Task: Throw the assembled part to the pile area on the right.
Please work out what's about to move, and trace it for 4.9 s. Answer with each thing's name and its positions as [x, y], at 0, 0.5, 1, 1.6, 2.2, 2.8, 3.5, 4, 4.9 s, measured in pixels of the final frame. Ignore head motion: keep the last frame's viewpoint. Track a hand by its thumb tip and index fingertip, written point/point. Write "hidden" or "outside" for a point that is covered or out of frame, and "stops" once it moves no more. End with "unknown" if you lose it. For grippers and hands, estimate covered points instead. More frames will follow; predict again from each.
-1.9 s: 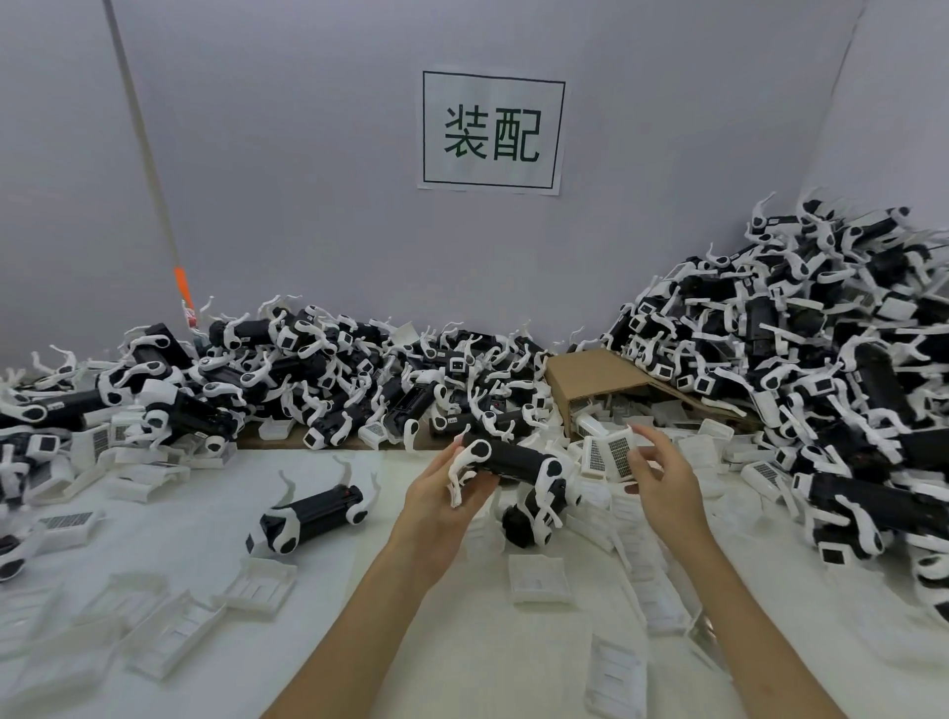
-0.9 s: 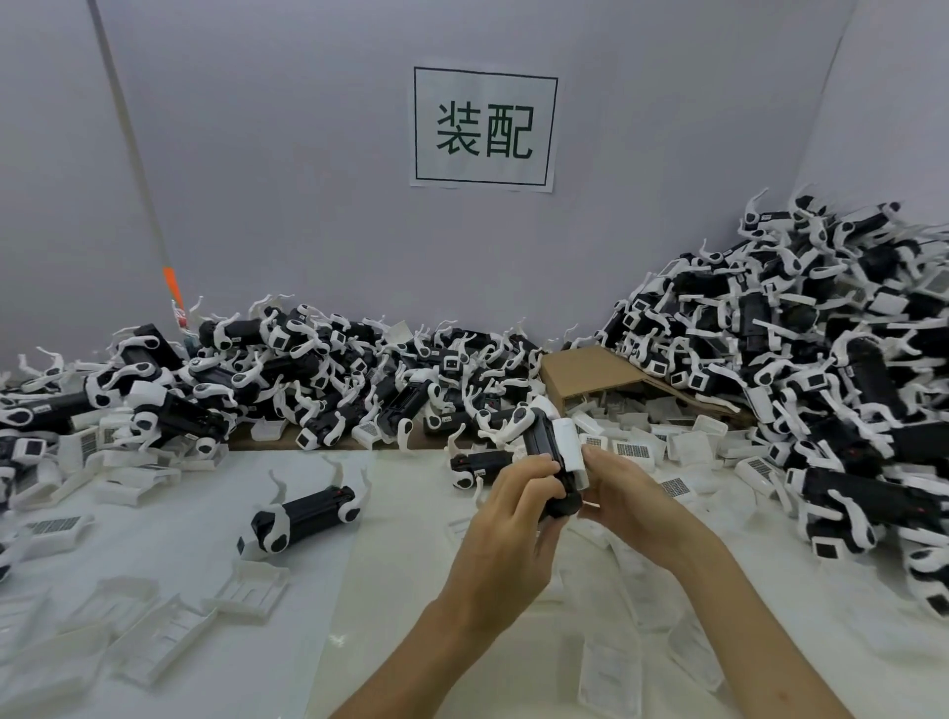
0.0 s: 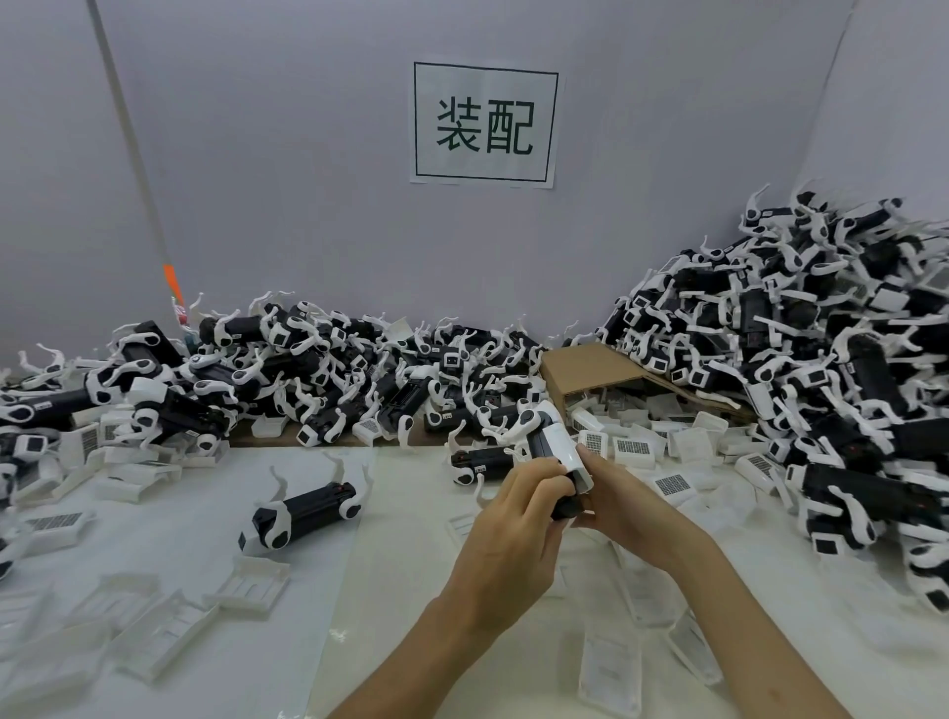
black and white robot dog body: [547, 461] [553, 450] [518, 437] [526, 442] [518, 446] [540, 454] [545, 455] [541, 455] [521, 449]
white cover with grid pattern: [568, 455] [566, 442] [522, 446] [525, 451] [515, 457] [540, 468] [546, 464] [540, 467] [523, 453]
left hand: [566, 510]/[570, 484] [564, 506]/[558, 465] [523, 465]/[519, 436] [509, 463]/[533, 437] [503, 467]/[526, 456] [522, 482]/[539, 483] [538, 484]/[548, 461] [548, 491]/[550, 459] [515, 464]/[539, 454]
right hand: [567, 441]/[531, 465] [561, 431]/[527, 452] [509, 441]/[512, 432] [518, 452]/[522, 428] [505, 458]/[515, 431] [511, 456]/[525, 445] [520, 454]/[527, 440] [516, 457]/[523, 447] [512, 458]/[516, 438]

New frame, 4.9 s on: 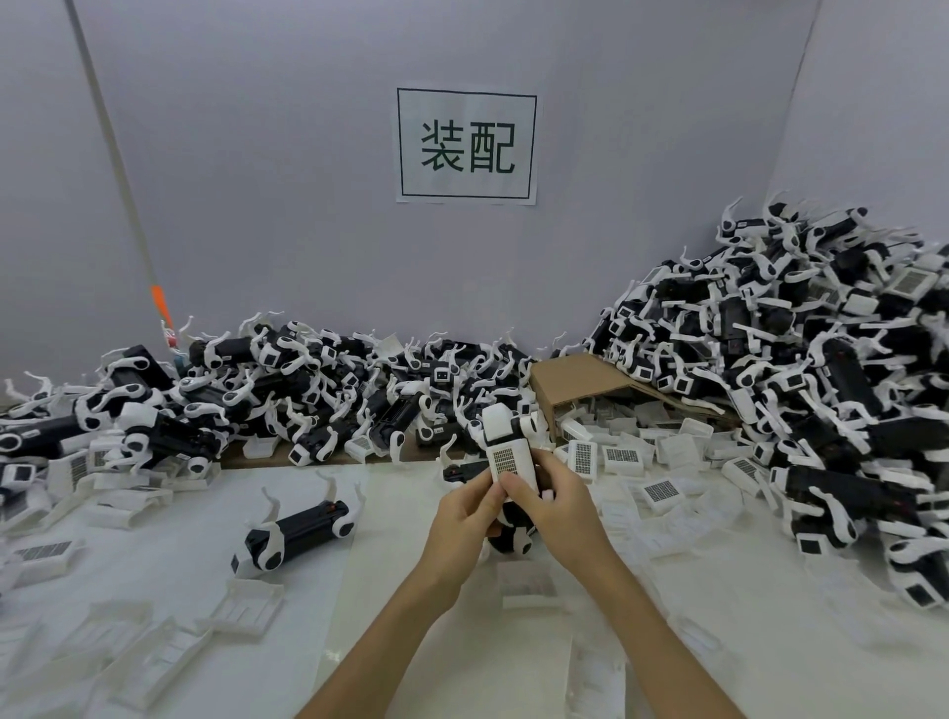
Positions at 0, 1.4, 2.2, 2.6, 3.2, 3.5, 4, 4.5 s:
black and white robot dog body: [510, 461] [500, 463] [503, 473] [480, 466] [499, 461] [476, 460] [481, 467] [484, 467]
white cover with grid pattern: [512, 465] [524, 475] [519, 483] [489, 455] [506, 451] [474, 456] [480, 466] [483, 465]
left hand: [504, 476]/[527, 466] [522, 498]/[527, 473] [517, 508]/[520, 489] [496, 469]/[498, 464] [486, 458]/[500, 469] [459, 449]/[498, 452] [486, 465]/[500, 455] [488, 459]/[501, 455]
right hand: [501, 470]/[504, 451] [496, 473]/[493, 460] [494, 483]/[495, 473] [490, 509]/[492, 444] [491, 484]/[507, 438] [493, 474]/[482, 442] [487, 488]/[489, 463] [487, 483]/[486, 459]

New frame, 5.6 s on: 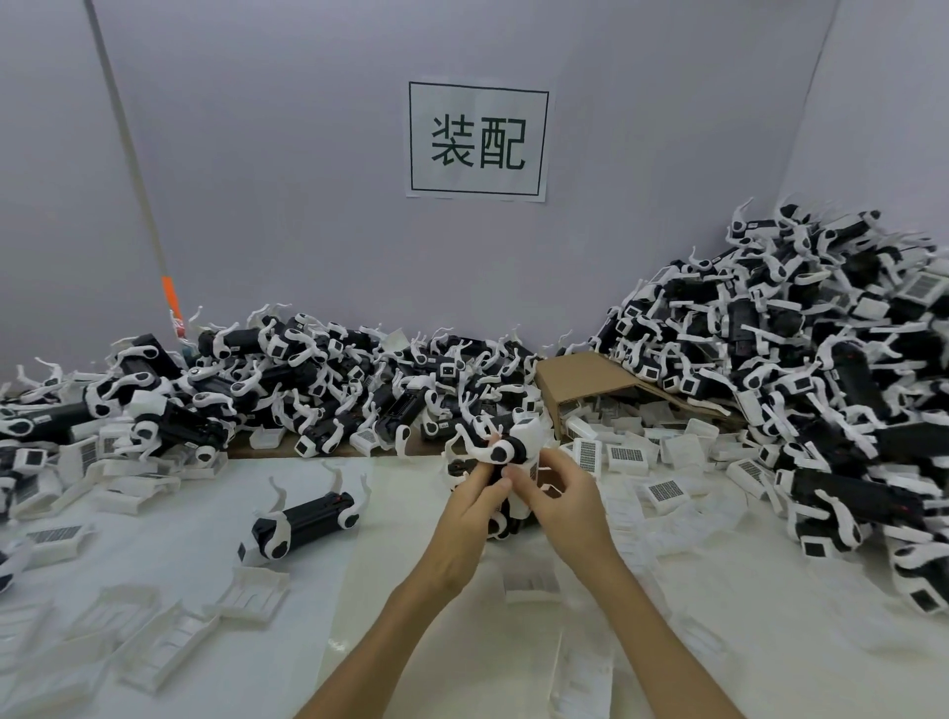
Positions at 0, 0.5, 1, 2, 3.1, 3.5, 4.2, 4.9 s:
black and white robot dog body: [512, 457] [511, 467] [491, 486] [468, 483] [474, 472] [472, 475] [480, 465] [496, 472]
white cover with grid pattern: [531, 460] [530, 480] [509, 500] [494, 485] [492, 471] [474, 469] [491, 460] [500, 471]
left hand: [505, 473]/[526, 445] [501, 448]/[471, 439] [500, 470]/[487, 447] [448, 453]/[451, 447] [479, 448]/[460, 455] [444, 444]/[457, 469] [479, 460]/[467, 449] [495, 480]/[483, 433]
right hand: [505, 466]/[510, 459] [483, 485]/[506, 458] [469, 508]/[484, 468] [465, 510]/[477, 456] [492, 484]/[488, 453] [499, 471]/[485, 444] [509, 462]/[517, 449] [502, 479]/[533, 422]

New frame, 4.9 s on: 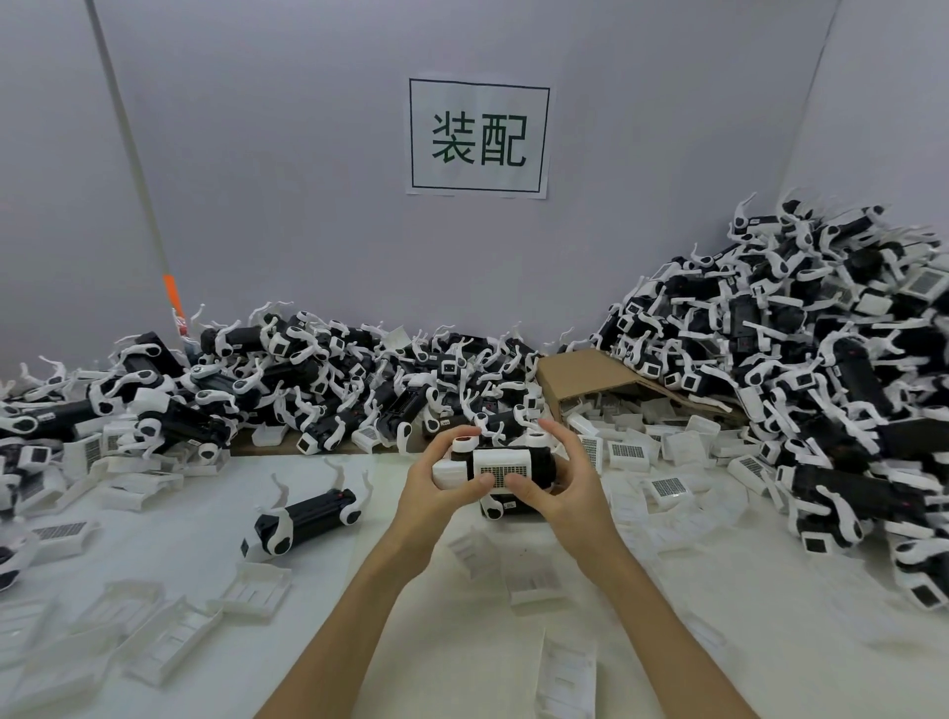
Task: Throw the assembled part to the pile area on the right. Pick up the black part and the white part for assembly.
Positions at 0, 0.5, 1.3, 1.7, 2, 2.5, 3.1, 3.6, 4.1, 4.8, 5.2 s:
black and white robot dog body: [497, 468] [497, 472] [471, 484] [742, 38] [946, 121] hidden hidden hidden hidden hidden hidden
white cover with grid pattern: [501, 467] [500, 470] [474, 486] [744, 32] [947, 133] hidden hidden hidden hidden hidden hidden
black and white robot dog body: [510, 504] [510, 504] [510, 504] [510, 504] [510, 504] [523, 493] [509, 474] [445, 454] [464, 467] [516, 472] [500, 462]
white cover with grid pattern: [534, 583] [534, 583] [534, 583] [534, 583] [534, 583] [534, 583] [534, 583] [536, 581] [529, 484] [530, 454] [514, 451]
left hand: [496, 476]/[484, 429] [497, 481]/[484, 439] [410, 430]/[441, 441] [368, 444]/[411, 451] [408, 448]/[431, 452] [497, 507]/[499, 482] [500, 495]/[478, 440] [468, 455]/[444, 441] [473, 452]/[478, 456] [520, 480]/[529, 470] [507, 468]/[513, 458]
right hand: [503, 475]/[533, 418] [500, 476]/[528, 435] [511, 467]/[509, 454] [728, 123]/[715, 158] [651, 250]/[635, 245] [524, 501]/[522, 476] [508, 492]/[514, 439] [513, 554]/[511, 547] [537, 477]/[515, 466] [525, 465]/[519, 423] [523, 474]/[514, 430]

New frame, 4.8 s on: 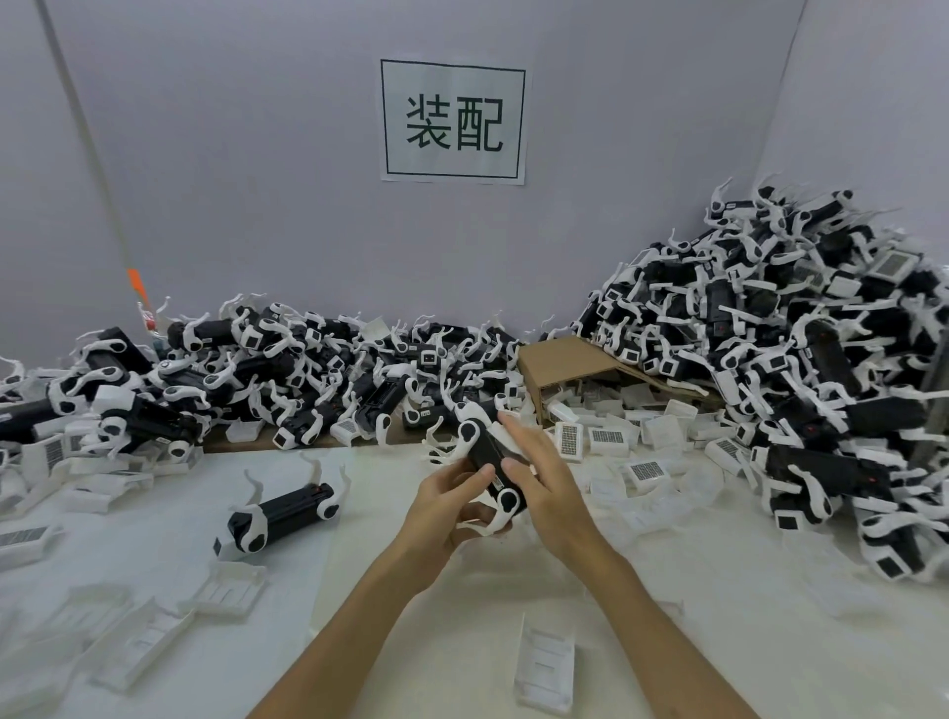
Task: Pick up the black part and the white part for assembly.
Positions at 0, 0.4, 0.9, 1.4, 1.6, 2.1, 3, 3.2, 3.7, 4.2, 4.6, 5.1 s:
black and white robot dog body: [491, 461] [476, 451] [476, 455] [481, 458] [488, 454] [485, 454] [492, 462] [505, 493] [495, 489] [487, 490] [491, 490] [798, 5]
white cover with grid pattern: [509, 442] [493, 440] [485, 444] [486, 447] [494, 446] [488, 450] [493, 459] [506, 495] [496, 491] [491, 484] [492, 485] outside
left hand: [499, 468]/[507, 458] [485, 457]/[491, 447] [483, 460]/[491, 449] [482, 460]/[496, 458] [481, 462]/[504, 458] [505, 465]/[507, 445] [494, 454]/[510, 468] [489, 452]/[509, 498] [505, 469]/[507, 482] [456, 443]/[489, 476] [411, 440]/[452, 465] [407, 463]/[440, 474]
right hand: [503, 453]/[497, 412] [501, 462]/[492, 418] [497, 466]/[486, 426] [514, 444]/[492, 429] [512, 444]/[504, 429] [497, 453]/[483, 448] [542, 422]/[542, 450] [531, 437]/[514, 443] [502, 460]/[500, 442] [519, 450]/[498, 430] [524, 450]/[508, 442] [659, 145]/[707, 154]

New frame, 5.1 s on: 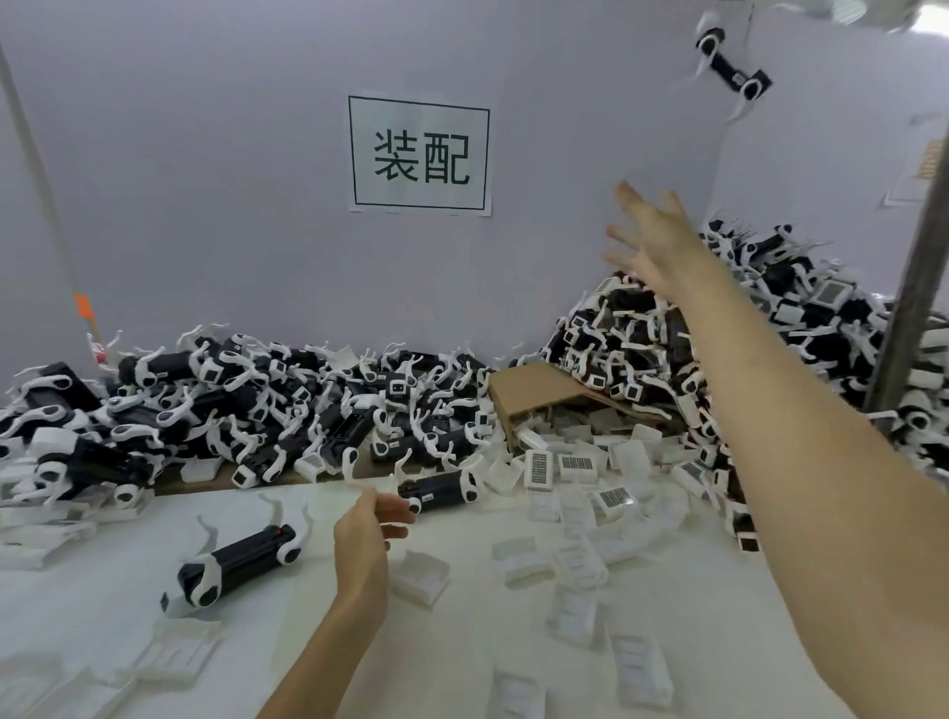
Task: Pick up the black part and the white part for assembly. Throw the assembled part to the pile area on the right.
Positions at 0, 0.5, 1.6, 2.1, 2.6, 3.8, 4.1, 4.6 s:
black and white robot dog body: [437, 491] [437, 491] [376, 475] [346, 467] [395, 467] [438, 482] [431, 492] [434, 496]
white cover with grid pattern: [420, 578] [420, 578] [420, 578] [443, 519] [477, 471] [449, 473] [433, 484] [437, 495]
left hand: [374, 499]/[409, 509] [423, 524]/[420, 501] [395, 476]/[376, 477] [332, 454]/[361, 457] [401, 470]/[424, 467] [452, 487]/[463, 479] [456, 479]/[460, 482] [451, 480]/[460, 474]
right hand: [614, 186]/[658, 194] [481, 459]/[489, 424] [459, 492]/[444, 476] [437, 542]/[431, 485] [467, 488]/[479, 452] [471, 476]/[458, 471] [457, 487]/[451, 480] [452, 483]/[445, 478]

